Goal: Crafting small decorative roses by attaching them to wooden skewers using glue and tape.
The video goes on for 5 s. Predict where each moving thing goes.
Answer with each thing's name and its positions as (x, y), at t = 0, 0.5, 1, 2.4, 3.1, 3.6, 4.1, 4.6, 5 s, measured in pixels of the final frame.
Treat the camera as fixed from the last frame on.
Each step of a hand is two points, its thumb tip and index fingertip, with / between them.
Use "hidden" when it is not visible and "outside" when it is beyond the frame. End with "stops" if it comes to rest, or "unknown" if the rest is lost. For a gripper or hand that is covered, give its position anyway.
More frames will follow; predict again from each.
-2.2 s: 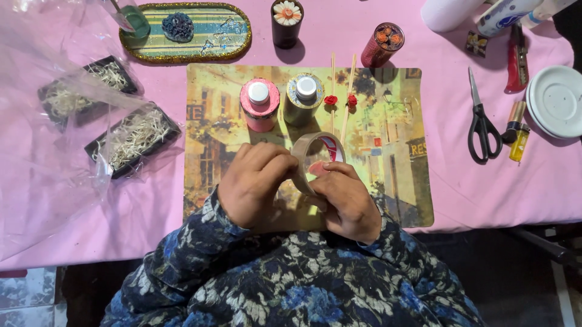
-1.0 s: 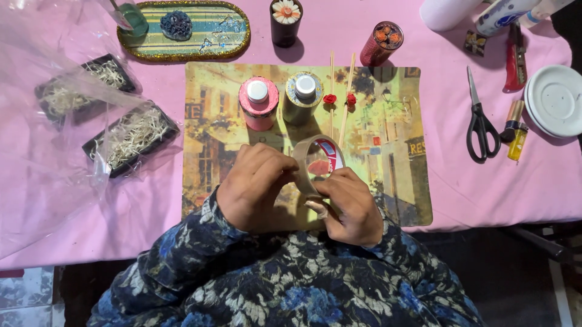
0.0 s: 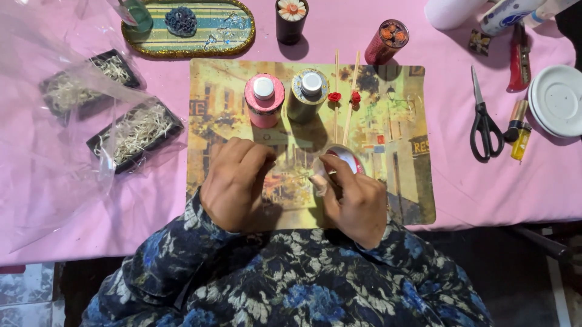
roll of clear tape: (338, 169) (315, 174) (302, 171) (302, 171) (302, 171) (302, 171) (302, 171) (298, 173) (298, 172)
black-handled scissors: (482, 116) (482, 116) (483, 114) (342, 148) (303, 147) (305, 146) (309, 144) (311, 144) (369, 142)
left hand: (277, 161)/(272, 159) (275, 161)/(264, 164) (252, 158)/(254, 157) (249, 155)/(256, 151) (262, 151)/(254, 162) (234, 145)/(236, 141) (285, 177)/(242, 167) (288, 179)/(244, 158) (285, 176)/(245, 151)
right hand: (318, 180)/(324, 162) (308, 187)/(312, 159) (468, 154)/(471, 134) (375, 150)/(378, 136) (322, 157)/(334, 127) (329, 149)/(329, 126) (328, 152)/(330, 127) (337, 147)/(333, 127) (386, 153)/(384, 141)

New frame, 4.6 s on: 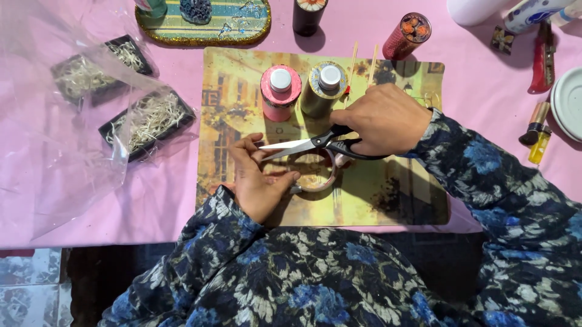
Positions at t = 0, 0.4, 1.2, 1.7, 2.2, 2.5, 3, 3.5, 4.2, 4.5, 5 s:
roll of clear tape: (312, 169) (312, 168) (314, 167) (314, 167) (317, 169) (317, 171) (319, 169) (332, 184) stops
black-handled scissors: (327, 141) (387, 141) (471, 148) (486, 151) stops
piece of clear tape: hidden (277, 151) (291, 163) (293, 147) (285, 150) (281, 151) (273, 154) (334, 143) (329, 142) (325, 142) (343, 162)
left hand: (300, 174)/(258, 151) (297, 172)/(259, 144) (287, 173)/(280, 153) (286, 158)/(281, 134) (298, 201)/(296, 198) (298, 200)/(296, 198) (273, 151)/(268, 151) (330, 147)/(327, 150) (322, 158)/(321, 165) (322, 167)/(320, 168) (343, 153)/(342, 148)
right hand: (353, 145)/(349, 125) (402, 153)/(401, 141) (480, 170)/(488, 148) (383, 161)/(378, 153) (320, 198)/(319, 188) (321, 196)/(317, 193) (321, 195)/(316, 190) (385, 113)/(361, 111) (345, 150)/(339, 125) (341, 143)/(340, 126) (346, 166)/(354, 147)

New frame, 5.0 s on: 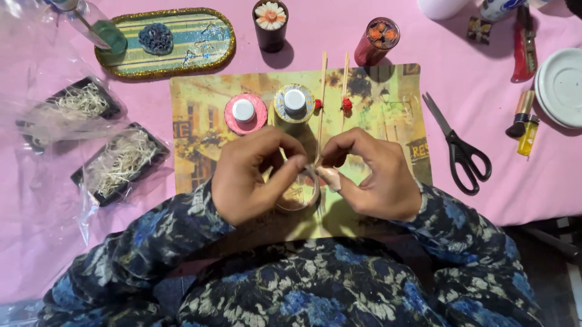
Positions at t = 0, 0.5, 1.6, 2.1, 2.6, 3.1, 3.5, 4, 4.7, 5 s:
piece of clear tape: (311, 169) (313, 170) (353, 93) (368, 72) (365, 70) hidden hidden hidden (342, 94) (342, 95)
wooden skewer with red rose: (322, 105) (322, 105) (322, 105) (322, 105) (327, 106) (312, 68) (334, 56) (360, 67) (363, 66) (363, 63)
left hand: (308, 160)/(307, 156) (311, 171)/(307, 170) (236, 276)/(216, 264) (314, 171)/(310, 180) (331, 145)/(323, 144) (315, 70)/(306, 79) (325, 81)/(318, 86) (313, 119)/(301, 51) (285, 99)/(290, 68) (284, 96)/(294, 76)
right hand: (317, 172)/(321, 154) (317, 173)/(317, 158) (359, 102)/(364, 86) (375, 62)/(391, 48) (366, 66)/(380, 56) (348, 109)/(352, 85) (332, 119)/(335, 96) (340, 111)/(356, 92) (351, 93)/(367, 80) (352, 94)/(366, 80)

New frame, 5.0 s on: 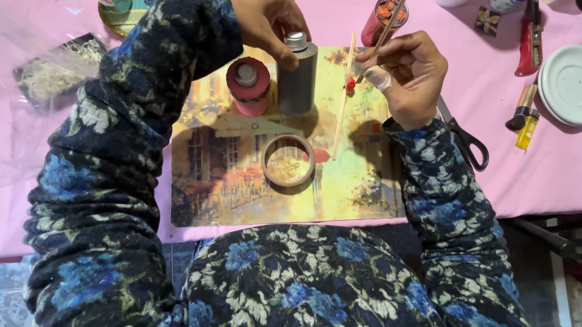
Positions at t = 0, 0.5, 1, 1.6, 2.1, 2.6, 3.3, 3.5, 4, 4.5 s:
wooden skewer with red rose: (386, 32) (383, 30) (356, 32) (357, 30) (337, 38) stops
grey bottle with silver cap: (296, 75) (298, 69) (301, 65) (302, 66) (303, 82) stops
left hand: (294, 69)/(306, 49) (290, 71)/(313, 38) (289, 73)/(320, 47) (298, 85)/(320, 45) (339, 57)/(345, 23) (341, 45)/(335, 31) (333, 57)/(331, 50) stops
right hand: (368, 68)/(385, 54) (363, 69)/(378, 57) (339, 82)/(350, 72) (341, 81)/(352, 65) (330, 92)/(336, 78) (336, 86)/(344, 77) (335, 75)/(345, 56) (334, 74)/(345, 55) (327, 80)/(336, 56) (325, 73)/(345, 49)

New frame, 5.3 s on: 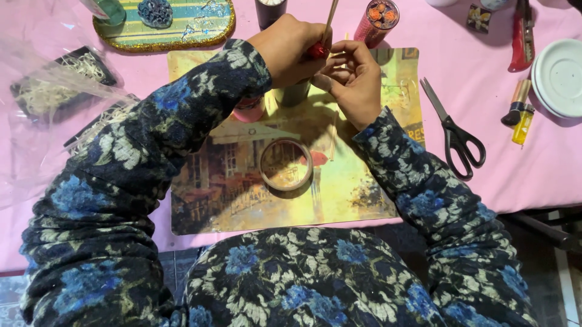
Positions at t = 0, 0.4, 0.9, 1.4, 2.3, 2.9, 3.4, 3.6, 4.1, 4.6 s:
right hand: (312, 76)/(332, 50) (318, 74)/(340, 50) (313, 77)/(343, 46) (314, 77)/(340, 41) (316, 110)/(319, 41) (306, 145)/(326, 81) (321, 117)/(330, 69) (322, 113)/(330, 66) (326, 113)/(333, 70) (326, 110)/(333, 70)

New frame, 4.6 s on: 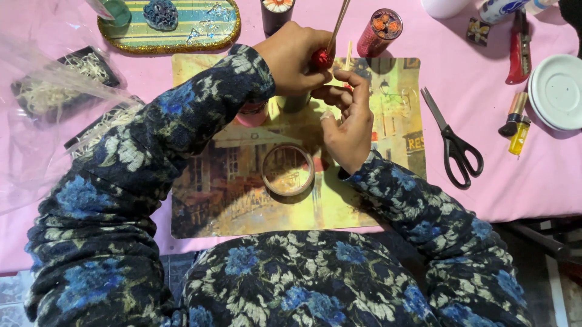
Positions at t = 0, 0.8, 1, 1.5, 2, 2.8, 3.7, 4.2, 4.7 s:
wooden skewer with red rose: (328, 50) (327, 52) (327, 52) (327, 51) (330, 51) (327, 52) (236, 14) (215, 31) (216, 27)
grey bottle with silver cap: (293, 100) (298, 83) (297, 83) (297, 83) (300, 83) (297, 81) (214, 20) (200, 62) (200, 59)
left hand: (327, 72)/(323, 64) (298, 104)/(312, 43) (302, 106)/(307, 48) (302, 79)/(300, 58) (300, 79)/(300, 59) (305, 91)/(308, 53) (238, 33)/(220, 8) (213, 86)/(189, 49) (214, 68)/(195, 34)
right hand: (329, 113)/(337, 74) (334, 113)/(336, 75) (335, 113)/(339, 74) (289, 105)/(320, 44) (289, 103)/(313, 52) (283, 106)/(302, 62) (334, 76)/(333, 59) (331, 79)/(328, 63) (331, 78)/(328, 64)

